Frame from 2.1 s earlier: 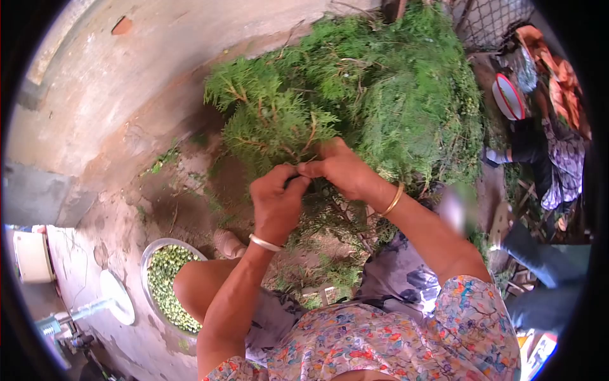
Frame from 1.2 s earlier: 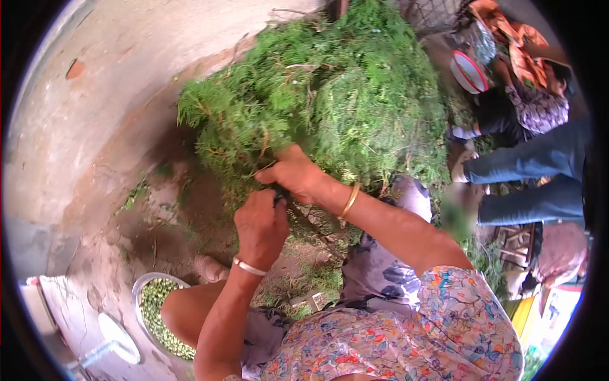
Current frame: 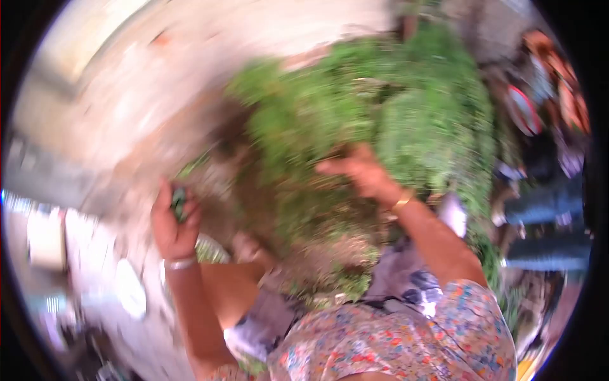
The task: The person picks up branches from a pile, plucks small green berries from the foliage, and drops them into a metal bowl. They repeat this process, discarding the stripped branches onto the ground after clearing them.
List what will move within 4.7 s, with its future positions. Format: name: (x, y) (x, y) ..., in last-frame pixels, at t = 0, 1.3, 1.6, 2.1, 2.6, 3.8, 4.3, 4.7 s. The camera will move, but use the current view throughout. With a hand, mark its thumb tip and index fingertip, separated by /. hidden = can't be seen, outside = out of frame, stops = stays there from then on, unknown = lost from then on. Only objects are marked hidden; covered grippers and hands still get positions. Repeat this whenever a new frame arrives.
green cypress branch: (304, 143) (296, 179) (301, 183) (295, 195) (292, 201) (312, 180) (311, 177) (305, 180)
left hand: (163, 183)/(175, 191) (221, 265)/(232, 262) (273, 240)/(294, 233) (284, 237)/(304, 232) (295, 234)/(318, 239) (287, 219)/(291, 223) (283, 225)/(299, 224) (280, 232)/(298, 228)
right hand: (322, 166)/(329, 159) (311, 194)/(333, 195) (320, 204)/(325, 196) (317, 215)/(328, 211) (319, 217)/(316, 208) (323, 206)/(338, 211) (328, 199)/(340, 202) (325, 201)/(329, 198)

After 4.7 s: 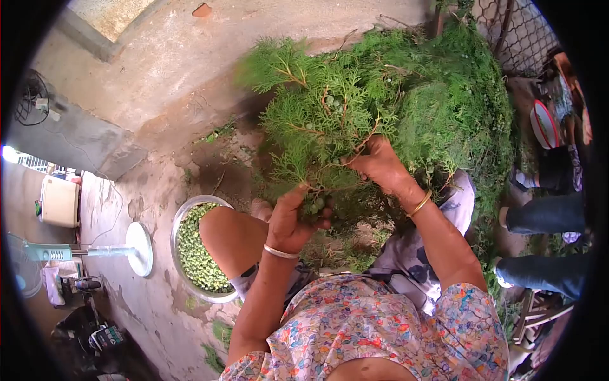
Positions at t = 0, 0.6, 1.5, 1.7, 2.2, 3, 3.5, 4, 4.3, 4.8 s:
green cypress branch: (328, 138) (324, 144) (342, 126) (357, 120) (355, 121) (362, 122) (354, 127) (346, 137) (354, 131) (351, 137)
handful of green berries: (314, 206) (320, 207) (275, 195) (266, 192) (175, 231) hidden hidden hidden hidden hidden
left hand: (300, 183)/(317, 183) (310, 186)/(323, 185) (265, 184)/(265, 183) (252, 187)/(260, 180) (163, 223)/(167, 217) (165, 230)/(157, 227) (314, 173)/(316, 178) (305, 166)/(302, 168) (274, 163)/(275, 165) (317, 179)/(316, 182)
right hand: (345, 160)/(349, 158) (343, 164)/(351, 162) (358, 152)/(371, 158) (364, 139)/(375, 145) (364, 140)/(374, 145) (367, 138)/(374, 141) (362, 144)/(367, 147) (355, 157)/(359, 156) (361, 150)/(368, 150) (360, 157)/(365, 157)

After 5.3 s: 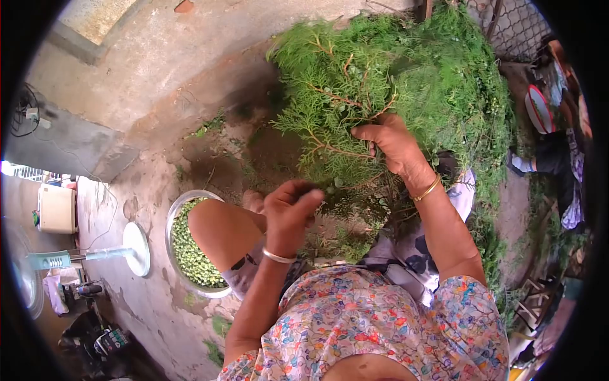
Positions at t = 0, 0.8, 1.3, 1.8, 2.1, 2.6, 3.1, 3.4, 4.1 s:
green cypress branch: (347, 116) (350, 116) (362, 108) (356, 115) (349, 117) (344, 121) (349, 122) (349, 122) (352, 111)
left hand: (316, 188)/(313, 189) (322, 187)/(321, 192) (276, 192)/(280, 192) (318, 192)/(322, 188) (311, 185)/(323, 178) (336, 197)/(339, 179) (327, 200)/(321, 205) (335, 207)/(333, 209) (345, 239)/(348, 250)
right hand: (354, 130)/(359, 132) (349, 132)/(353, 134) (365, 119)/(369, 124) (356, 127)/(361, 130) (352, 131)/(355, 132) (352, 133)/(356, 138) (350, 135)/(357, 139) (351, 136)/(361, 140) (370, 109)/(376, 120)

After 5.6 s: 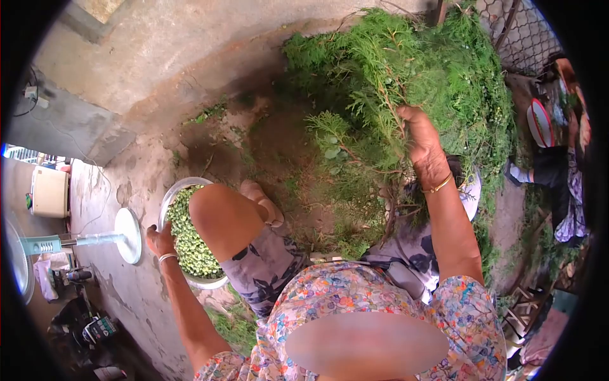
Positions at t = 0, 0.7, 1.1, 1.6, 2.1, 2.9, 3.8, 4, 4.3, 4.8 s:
green cypress branch: (381, 116) (370, 114) (374, 112) (376, 112) (392, 109) (381, 115) (382, 112) (398, 107) (395, 113) (384, 112)
handful of green berries: hidden hidden hidden hidden (318, 214) (321, 198) (274, 201) (263, 202) (305, 203) (329, 182)
left hand: (165, 220)/(158, 226) (310, 160)/(335, 159) (297, 162)/(323, 156) (324, 163)/(327, 163) (328, 190)/(326, 182) (309, 181)/(317, 170) (311, 184)/(313, 177) (270, 182)/(276, 178) (298, 186)/(307, 186) (338, 156)/(339, 154)
right hand: (391, 104)/(386, 106) (377, 118)/(377, 126) (381, 114)/(379, 121) (380, 113)/(381, 123) (399, 100)/(399, 109) (388, 110)/(392, 119) (387, 109)/(392, 117) (402, 102)/(406, 110) (405, 101)/(405, 104) (390, 105)/(396, 113)

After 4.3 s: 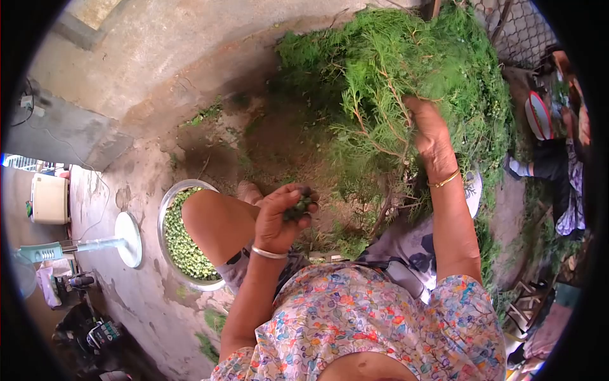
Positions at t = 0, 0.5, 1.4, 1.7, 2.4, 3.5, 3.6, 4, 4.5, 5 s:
green cypress branch: (390, 110) (377, 110) (396, 122) (395, 123) (395, 130) (395, 129) (394, 131) (415, 123) (415, 125) (394, 129)
handful of green berries: (300, 205) (322, 183) hidden hidden hidden hidden hidden hidden hidden hidden
left hand: (292, 187)/(300, 188) (330, 156)/(331, 154) (167, 225)/(160, 218) (150, 217)/(155, 216) (335, 201)/(336, 208) (345, 170)/(348, 168) (349, 174)/(348, 169) (282, 189)/(280, 183) (166, 224)/(165, 219) (237, 186)/(237, 177)
right hand: (400, 97)/(399, 100) (385, 102)/(390, 110) (420, 93)/(405, 90) (416, 96)/(402, 98) (435, 107)/(414, 97) (422, 104)/(412, 103) (420, 106)/(412, 104) (434, 101)/(422, 99) (434, 106)/(415, 102) (412, 112)/(395, 113)

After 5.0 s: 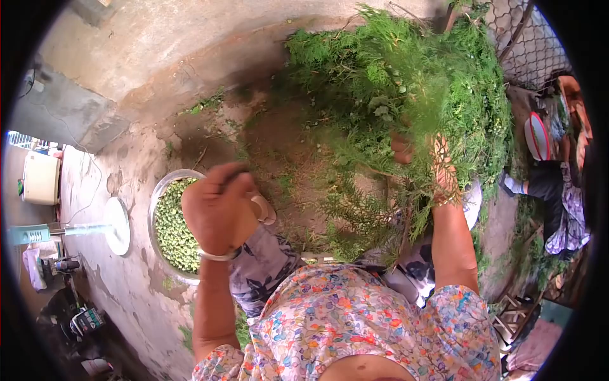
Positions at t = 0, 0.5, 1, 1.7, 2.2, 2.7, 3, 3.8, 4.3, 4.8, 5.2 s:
green cypress branch: (404, 138) (397, 145) (390, 145) (413, 139) (416, 135) (420, 135) (421, 136) (418, 141) (411, 138) (402, 138) (392, 137)
handful of green berries: hidden hidden hidden (294, 184) (291, 216) (290, 215) (300, 229) hidden hidden hidden hidden
left hand: (244, 182)/(244, 173) (333, 177)/(342, 172) (339, 182)/(338, 167) (306, 191)/(301, 178) (306, 230)/(302, 221) (303, 228)/(302, 220) (304, 228)/(307, 225) (190, 206)/(176, 180) (364, 184)/(363, 170) (348, 155)/(338, 138) (342, 142)/(337, 137)
right hand: (424, 123)/(407, 122) (425, 122)/(404, 121) (416, 120)/(401, 121) (438, 120)/(434, 112) (435, 119)/(437, 117) (439, 116)/(437, 110) (443, 117)/(437, 110) (450, 123)/(426, 115) (427, 121)/(409, 120) (427, 121)/(407, 119) (416, 121)/(402, 124)

